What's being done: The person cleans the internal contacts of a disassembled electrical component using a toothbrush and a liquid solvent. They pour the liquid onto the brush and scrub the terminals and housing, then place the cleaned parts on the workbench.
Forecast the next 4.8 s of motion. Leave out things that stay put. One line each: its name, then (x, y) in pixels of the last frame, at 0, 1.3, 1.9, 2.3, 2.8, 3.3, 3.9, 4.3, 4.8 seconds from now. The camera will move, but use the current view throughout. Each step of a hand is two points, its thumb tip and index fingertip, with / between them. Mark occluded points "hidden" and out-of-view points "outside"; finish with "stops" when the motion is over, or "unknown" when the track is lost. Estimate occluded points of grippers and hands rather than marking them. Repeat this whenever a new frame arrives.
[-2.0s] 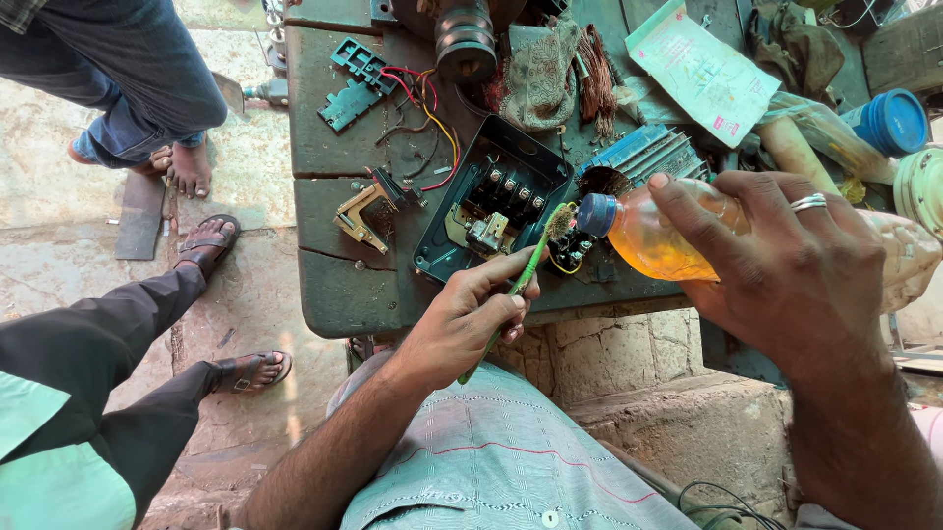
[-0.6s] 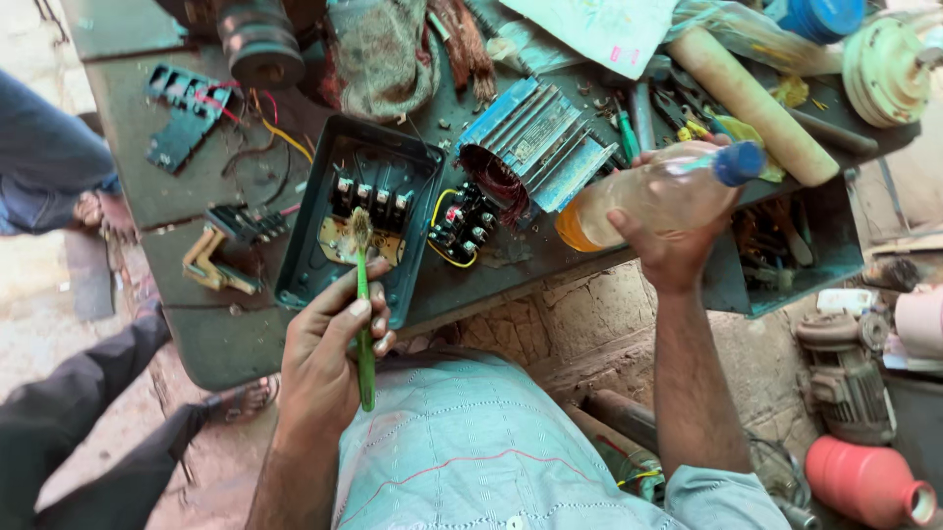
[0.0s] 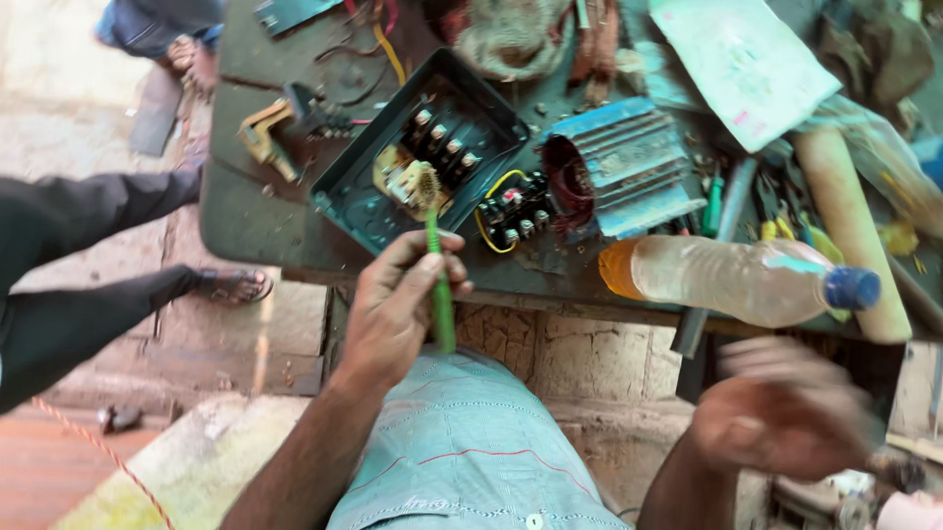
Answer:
green toothbrush: (436, 258) (464, 206) (407, 206) (434, 209) (447, 176) (419, 190) (492, 223) (454, 201) (465, 203)
contact block with metal bracket: (292, 125) (350, 142) (358, 110) (376, 124) (409, 139) (403, 117) (403, 165) (417, 197) (431, 197)
left hand: (435, 257)/(455, 243) (313, 156)/(314, 110) (363, 136)/(347, 104) (378, 147)/(362, 118) (408, 157)/(391, 120) (398, 146)/(383, 106) (392, 166)/(407, 159) (416, 203)/(417, 209) (417, 194)/(416, 180)
right hand: (747, 420)/(814, 383) (479, 261)/(488, 220) (416, 269)/(426, 201) (442, 277)/(457, 219) (462, 266)/(468, 203) (433, 268)/(443, 208) (524, 266)/(510, 229) (517, 241)/(481, 215) (533, 279)/(490, 224)

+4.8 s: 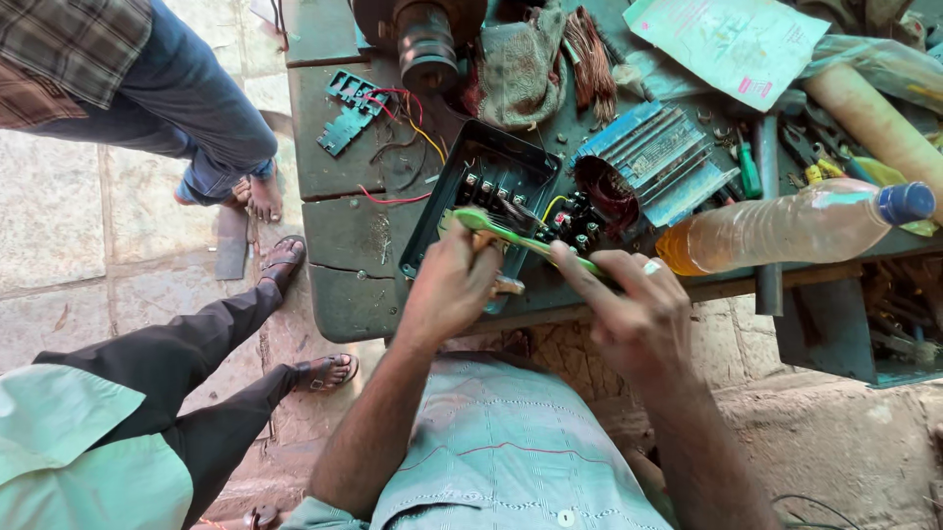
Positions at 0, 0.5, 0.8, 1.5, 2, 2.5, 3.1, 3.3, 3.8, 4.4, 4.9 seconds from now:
green toothbrush: (536, 246) (582, 253) (567, 260) (554, 274) (591, 277) (568, 275) (567, 275) (574, 281) (579, 296) (586, 271) (602, 255)
contact block with metal bracket: (497, 247) (485, 244) (469, 259) (455, 294) (464, 239) (483, 249) (482, 253) (471, 253) (469, 267) (395, 232) (327, 223)
left hand: (488, 250)/(481, 238) (493, 257)/(497, 262) (480, 272)/(487, 275) (471, 307)/(476, 315) (449, 292)/(465, 233) (455, 298)/(479, 241) (453, 298)/(469, 246) (447, 300)/(465, 243) (454, 308)/(469, 252) (381, 273)/(365, 228) (355, 244)/(315, 240)
right hand: (619, 293)/(568, 257) (617, 269)/(602, 253) (608, 264)/(596, 252) (598, 267)/(581, 259) (634, 289)/(625, 261) (599, 282)/(578, 266) (602, 283)/(579, 269) (596, 285)/(580, 272) (599, 292)/(579, 277) (622, 283)/(612, 260) (635, 269)/(635, 248)

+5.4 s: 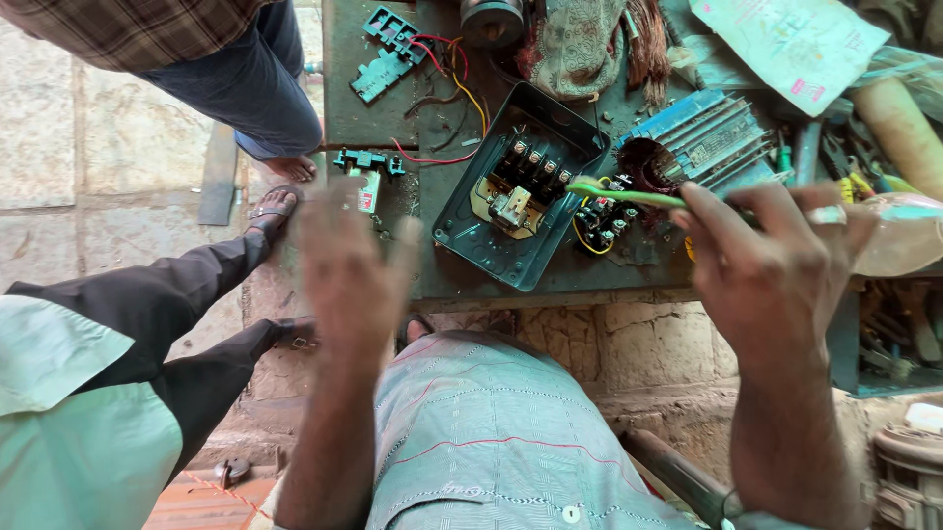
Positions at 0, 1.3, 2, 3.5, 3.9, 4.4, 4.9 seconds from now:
green toothbrush: (648, 199) (617, 146) (548, 174) (550, 141) (537, 153) (677, 171) (689, 228)
left hand: (423, 228)/(371, 183) (550, 258)/(480, 151) (554, 272)/(486, 158) (553, 274)/(490, 193) (562, 274)/(494, 184) (542, 276)/(488, 158) (536, 275)/(495, 154)
right hand: (673, 211)/(687, 192) (636, 164)/(650, 165) (581, 170)/(588, 172) (573, 154)/(591, 147) (557, 155)/(563, 162) (707, 212)/(728, 224) (705, 269)/(687, 268)

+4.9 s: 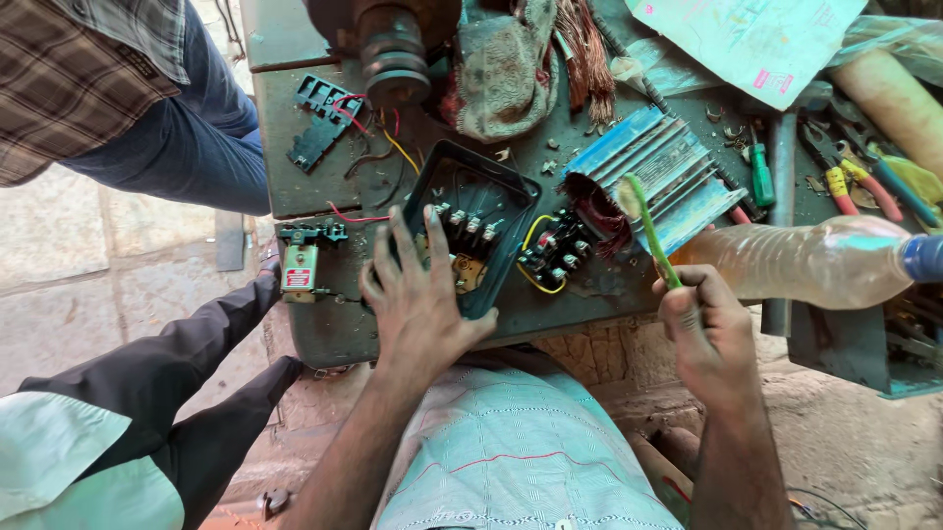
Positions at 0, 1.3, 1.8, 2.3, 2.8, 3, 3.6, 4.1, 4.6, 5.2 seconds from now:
green toothbrush: (656, 247) (642, 280) (600, 273) (491, 295) (486, 283) (482, 281) (488, 296) (470, 286) (472, 280) (501, 299)
dark metal housing with terminals: (464, 233) (464, 233) (455, 235) (443, 274) (439, 277) stops
left hand: (496, 317)/(425, 205) (560, 280)/(496, 222) (479, 325)/(411, 220) (449, 362)/(397, 251) (444, 368)/(402, 253) (443, 368)/(403, 253) (443, 371)/(406, 258) (441, 372)/(405, 261) (447, 368)/(410, 260) (453, 366)/(404, 259)
right hand: (674, 295)/(662, 289) (657, 313)/(651, 306) (635, 312)/(610, 280) (532, 348)/(518, 296) (522, 333)/(504, 276) (529, 337)/(507, 282) (525, 348)/(508, 295) (514, 339)/(493, 291) (512, 332)/(487, 283) (538, 328)/(504, 295)

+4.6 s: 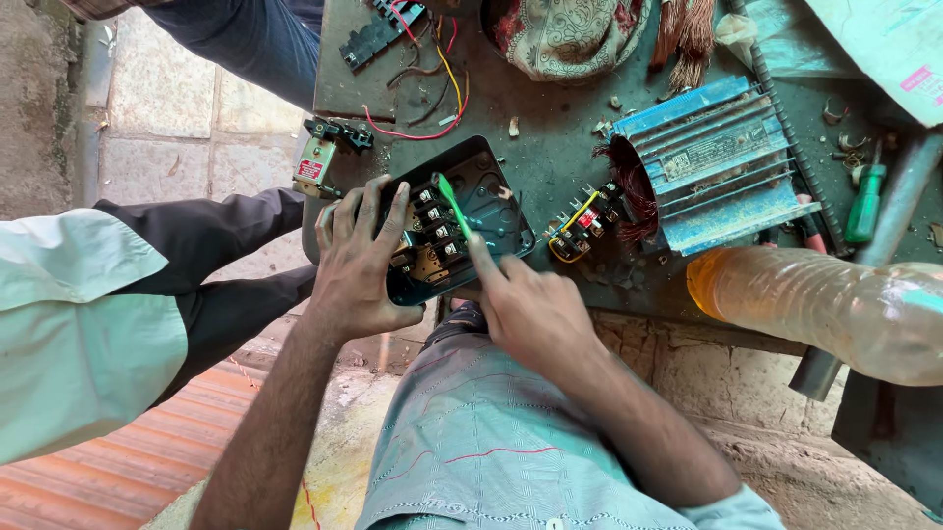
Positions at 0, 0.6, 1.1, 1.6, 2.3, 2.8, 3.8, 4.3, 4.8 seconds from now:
green toothbrush: (466, 230) (485, 258) (526, 268) (568, 303) (603, 310) (515, 279) (483, 251) (455, 262) (464, 271)
dark metal housing with terminals: (436, 221) (434, 222) (432, 228) (442, 245) (370, 173) (417, 180) (435, 231) stops
left hand: (415, 308)/(403, 186) (422, 308)/(398, 184) (422, 316)/(397, 189) (386, 284)/(369, 291) (329, 150)/(311, 166) (421, 193)/(469, 83) (504, 166)/(509, 132) stops
right hand: (489, 297)/(481, 239) (509, 301)/(493, 256) (558, 316)/(548, 270) (596, 359)/(592, 304) (623, 387)/(635, 323) (533, 345)/(530, 297) (492, 304)/(484, 259) (468, 313)/(458, 272) (476, 322)/(468, 277)

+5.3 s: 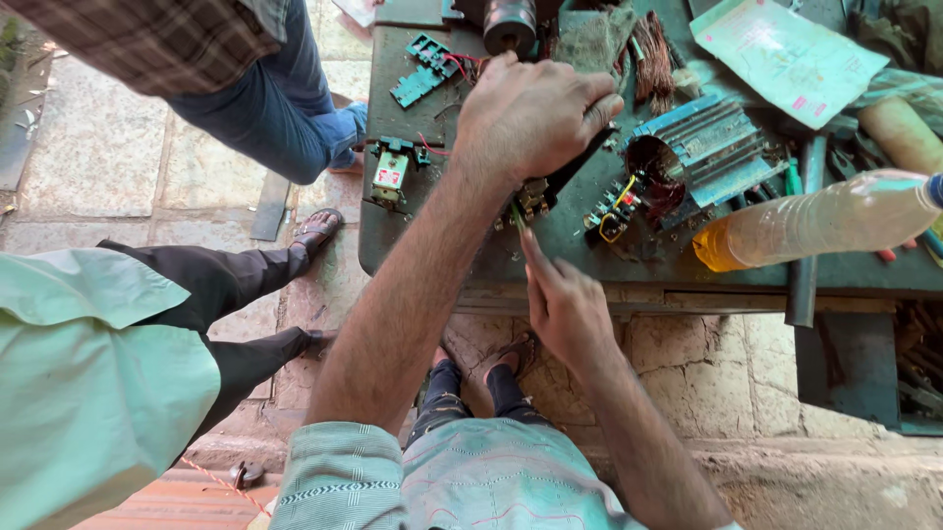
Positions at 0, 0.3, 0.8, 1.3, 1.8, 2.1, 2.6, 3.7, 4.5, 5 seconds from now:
green toothbrush: (520, 222) (527, 239) (528, 265) (544, 272) (561, 229) (547, 201) (554, 223) (645, 279) (678, 299) (671, 297)
dark metal housing with terminals: (542, 177) (542, 176) (540, 174) (539, 174) (532, 175) (535, 174) (536, 170) (520, 172) (479, 287) (547, 231)
left hand: (616, 108)/(597, 107) (614, 105)/(593, 108) (614, 99)/(592, 102) (612, 106)/(597, 99) (614, 111)/(596, 95) (617, 112)/(602, 93) (617, 109)/(604, 89) (535, 150)/(587, 68) (452, 345)/(403, 323) (519, 290)/(466, 267)
right hand: (530, 276)/(529, 229) (536, 288)/(535, 242) (544, 313)/(541, 270) (559, 323)/(557, 284) (573, 278)/(566, 225) (560, 253)/(554, 201) (574, 283)/(568, 238) (677, 326)/(676, 289) (721, 336)/(708, 299) (715, 335)/(705, 297)

